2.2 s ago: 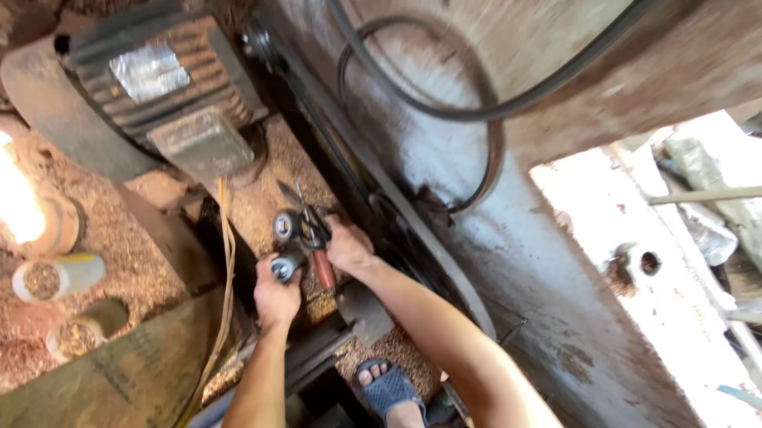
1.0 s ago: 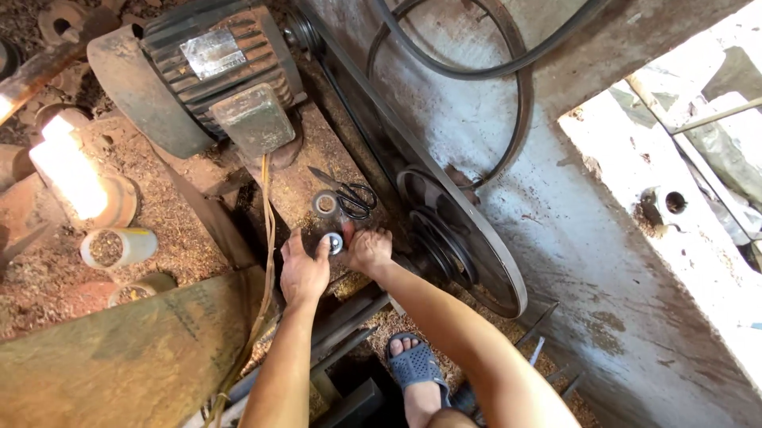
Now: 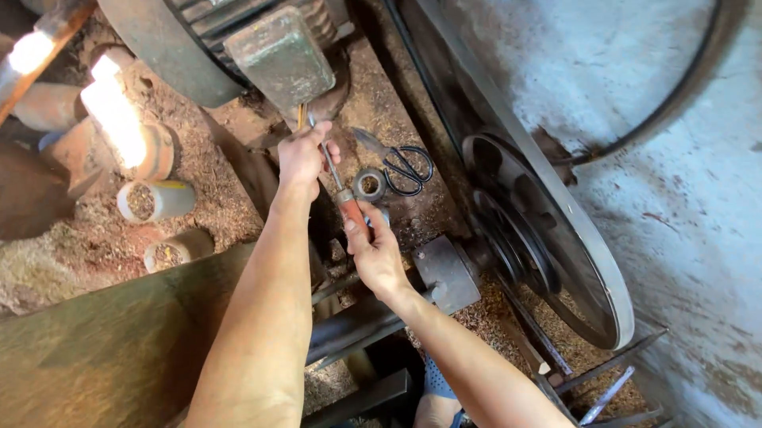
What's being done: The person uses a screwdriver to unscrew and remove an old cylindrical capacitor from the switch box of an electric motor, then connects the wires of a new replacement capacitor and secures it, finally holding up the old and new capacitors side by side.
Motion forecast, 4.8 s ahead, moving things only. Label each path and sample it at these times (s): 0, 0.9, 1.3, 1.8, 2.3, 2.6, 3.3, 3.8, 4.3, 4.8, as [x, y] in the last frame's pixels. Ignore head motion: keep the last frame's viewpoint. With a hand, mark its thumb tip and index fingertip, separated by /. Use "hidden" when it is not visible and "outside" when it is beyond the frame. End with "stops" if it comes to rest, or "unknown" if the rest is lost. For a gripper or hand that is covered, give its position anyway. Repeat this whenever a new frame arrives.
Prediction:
red-handled screwdriver: [344, 195] [340, 186] [335, 179] [340, 184] [340, 179] [336, 194] [339, 196] [328, 181] [338, 177] [334, 174]
left hand: [320, 124]/[330, 125] [325, 119]/[331, 123] [339, 142]/[335, 154] [329, 139]/[340, 152] [331, 139]/[340, 154] [329, 141]/[333, 159] [335, 141]/[340, 160] [323, 136]/[332, 147] [339, 161]/[334, 167] [344, 169]/[336, 171]
right hand: [346, 224]/[349, 205] [365, 202]/[338, 198] [327, 204]/[350, 172] [341, 243]/[358, 218] [345, 235]/[362, 204] [349, 229]/[339, 223] [353, 231]/[338, 227] [340, 224]/[324, 219] [344, 222]/[359, 217] [340, 242]/[348, 203]

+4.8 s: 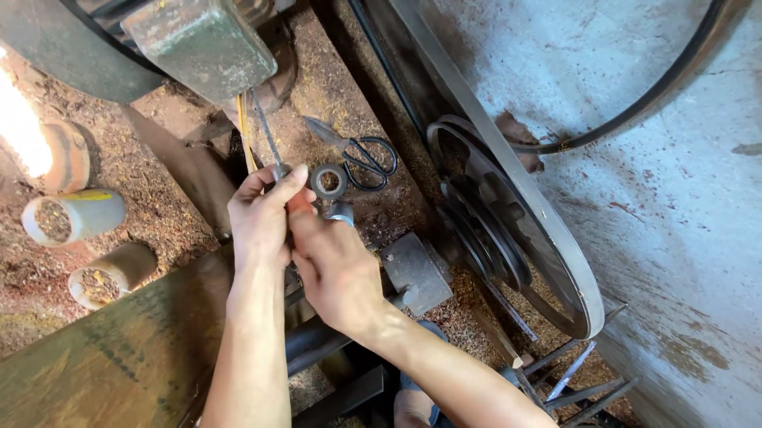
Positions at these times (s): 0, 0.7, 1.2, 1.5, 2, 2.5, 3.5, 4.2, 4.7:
red-handled screwdriver: [286, 176] [288, 169] [284, 164] [281, 176] [274, 175] [281, 185] [275, 183] [281, 187] [176, 216]
left hand: [297, 169]/[289, 170] [292, 176]/[296, 172] [258, 168]/[272, 154] [301, 201]/[299, 200] [258, 195]/[297, 186] [313, 215]/[305, 223] [257, 220]/[294, 206] [310, 224]/[274, 200] [251, 227]/[191, 208]
right hand: [299, 256]/[305, 212] [317, 243]/[321, 222] [316, 228]/[316, 224] [294, 257]/[299, 236] [319, 184]/[310, 191] [269, 189]/[285, 189] [267, 146]/[257, 162] [270, 150]/[258, 156] [308, 154]/[295, 153]

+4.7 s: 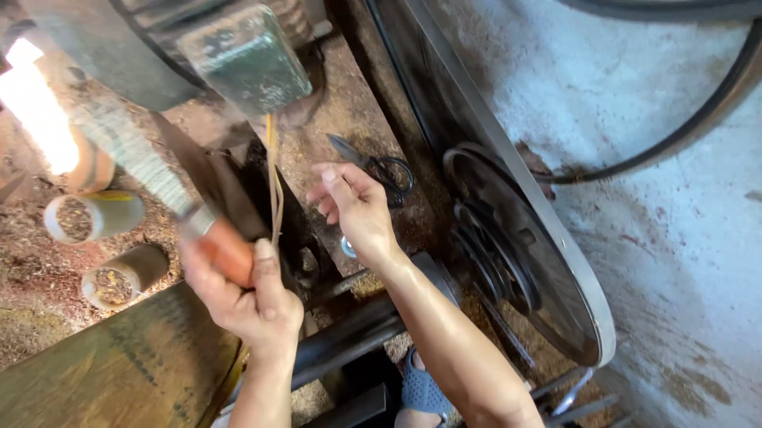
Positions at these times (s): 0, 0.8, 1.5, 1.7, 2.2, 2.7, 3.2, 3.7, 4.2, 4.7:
red-handled screwdriver: [198, 221] [294, 212] [294, 205] [293, 204] [291, 194] [286, 205] [290, 206] [278, 196] stops
left hand: [268, 237]/[211, 214] [314, 239]/[302, 217] [316, 238]/[293, 215] [319, 224]/[279, 193] [310, 220]/[283, 210] [284, 223]/[292, 226] [281, 223]/[301, 220] [263, 207]/[291, 207] [277, 208]/[285, 208] [279, 206]/[296, 208]
right hand: [326, 169]/[312, 167] [295, 196]/[295, 166] [295, 193]/[291, 162] [296, 187]/[290, 158] [300, 112]/[289, 97] [291, 110]/[282, 99] [293, 109]/[283, 98] [293, 110]/[293, 106] [290, 118]/[280, 103] [287, 107]/[277, 106]

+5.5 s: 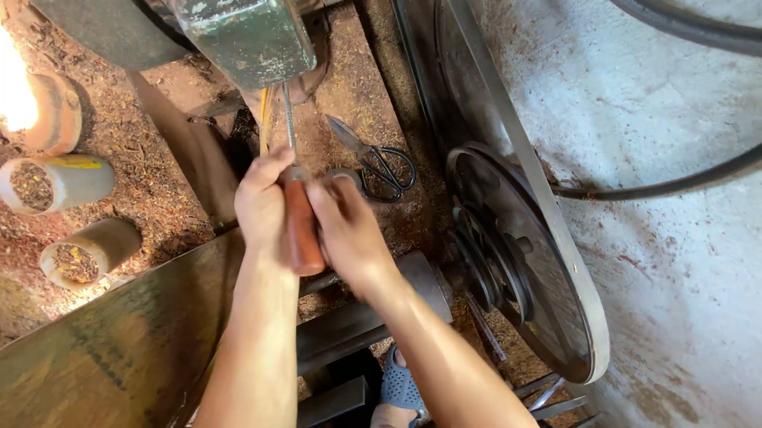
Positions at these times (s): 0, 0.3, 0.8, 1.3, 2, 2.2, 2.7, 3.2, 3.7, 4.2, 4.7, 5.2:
red-handled screwdriver: [294, 177] [317, 160] [336, 191] [328, 184] [335, 187] [330, 187] [328, 174] [327, 174] [334, 157] [344, 144] [331, 143] [348, 184]
left hand: [277, 155]/[284, 148] [300, 123]/[291, 115] [272, 105]/[282, 100] [250, 87]/[277, 87] [265, 86]/[290, 72] [260, 81]/[290, 72] [244, 76]/[280, 69] [236, 79]/[263, 80] [262, 98]/[275, 92] [280, 93]/[282, 90] [285, 94]/[281, 84] [302, 109]/[301, 104]
right hand: [317, 187]/[309, 185] [325, 211]/[323, 214] [334, 252]/[353, 193] [326, 232]/[336, 232] [339, 223]/[339, 185] [332, 208]/[355, 172] [349, 172]/[355, 177] [334, 178]/[354, 164] [330, 153]/[355, 150] [354, 144]/[360, 141] [345, 157]/[349, 157] [347, 189]/[356, 182]

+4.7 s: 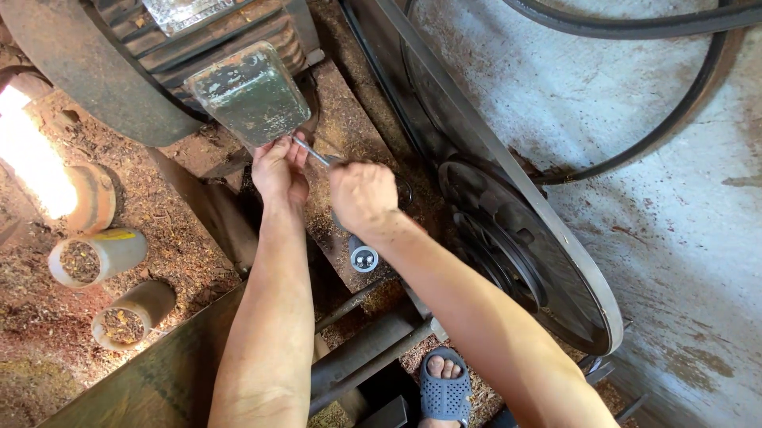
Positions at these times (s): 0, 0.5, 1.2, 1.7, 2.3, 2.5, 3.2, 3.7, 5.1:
red-handled screwdriver: [331, 168] [350, 198] [373, 195] [367, 203] [362, 207] [348, 254] stops
green metal switch box cover: [250, 95] [250, 95] [250, 95] [250, 95] [250, 95] [250, 95] [233, 95] [221, 99] [244, 115]
left hand: [284, 136]/[279, 128] [299, 147]/[298, 143] [293, 136]/[290, 134] [284, 137]/[292, 135] [320, 194]/[313, 196] [310, 193]/[306, 191] [246, 205]/[252, 206] [342, 312]/[321, 291] [227, 193]/[222, 192]
right hand: [343, 179]/[346, 179] [349, 206]/[356, 199] [367, 204]/[378, 196] [368, 208]/[368, 192] [364, 212]/[366, 185] [352, 180]/[353, 155] [215, 130]/[278, 70] [209, 130]/[269, 73] [287, 118]/[300, 121]

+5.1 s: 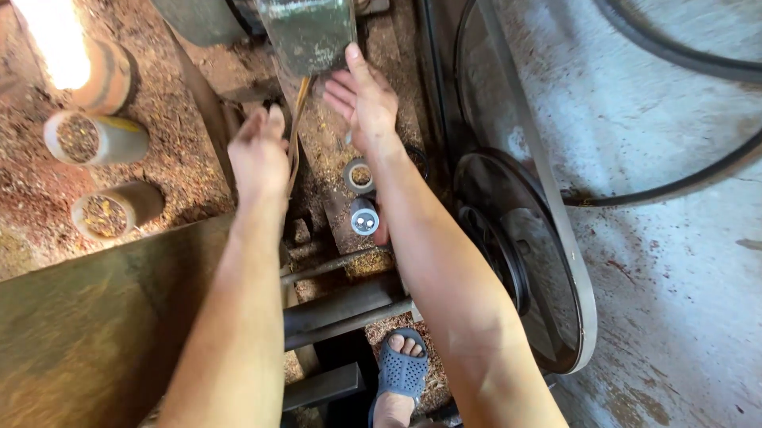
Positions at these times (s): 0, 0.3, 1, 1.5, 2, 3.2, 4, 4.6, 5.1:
green metal switch box cover: [310, 33] [307, 47] [297, 37] [256, 52] [275, 181] [334, 316] [326, 326] [298, 319] [308, 320]
left hand: [270, 110]/[260, 110] [299, 57]/[254, 41] [294, 37]/[271, 17] [214, 47]/[210, 50] [313, 190]/[229, 170] [291, 319]/[346, 296] [289, 385]/[316, 298] [231, 345]/[280, 305] [237, 340]/[289, 308]
right hand: [353, 52]/[356, 63] [353, 52]/[347, 64] [329, 68]/[344, 70] [295, 93]/[321, 75] [369, 207]/[351, 176] [392, 269]/[384, 208] [422, 288]/[391, 254] [382, 368]/[341, 340] [320, 404]/[309, 372]

